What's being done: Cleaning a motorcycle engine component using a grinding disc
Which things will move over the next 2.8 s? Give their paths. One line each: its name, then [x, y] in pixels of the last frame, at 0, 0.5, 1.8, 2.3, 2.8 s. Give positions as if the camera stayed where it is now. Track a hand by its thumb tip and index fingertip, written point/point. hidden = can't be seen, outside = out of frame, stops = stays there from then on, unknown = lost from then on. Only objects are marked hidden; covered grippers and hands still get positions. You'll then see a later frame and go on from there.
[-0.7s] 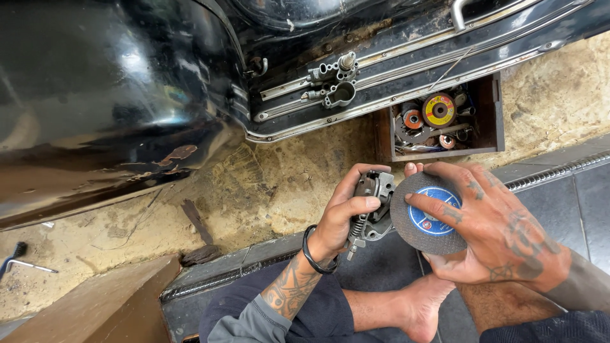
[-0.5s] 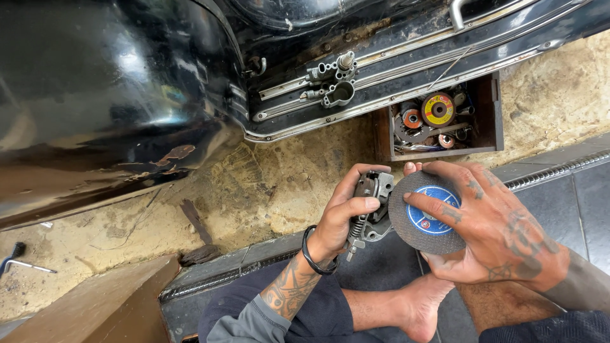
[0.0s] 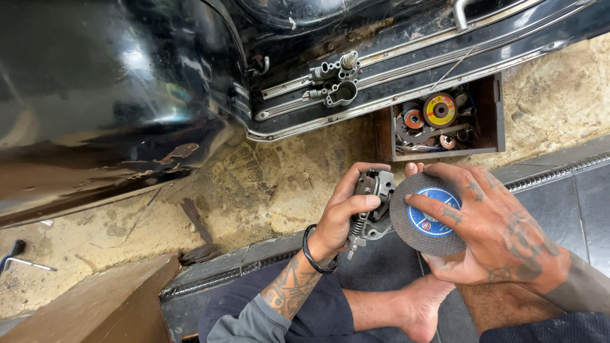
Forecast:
left hand: [375, 201]/[387, 171] [373, 200]/[387, 170] [380, 208]/[396, 179] stops
right hand: [432, 250]/[407, 199] [426, 258]/[403, 201] [429, 246]/[408, 197] [428, 250]/[405, 199] [420, 252]/[404, 202]

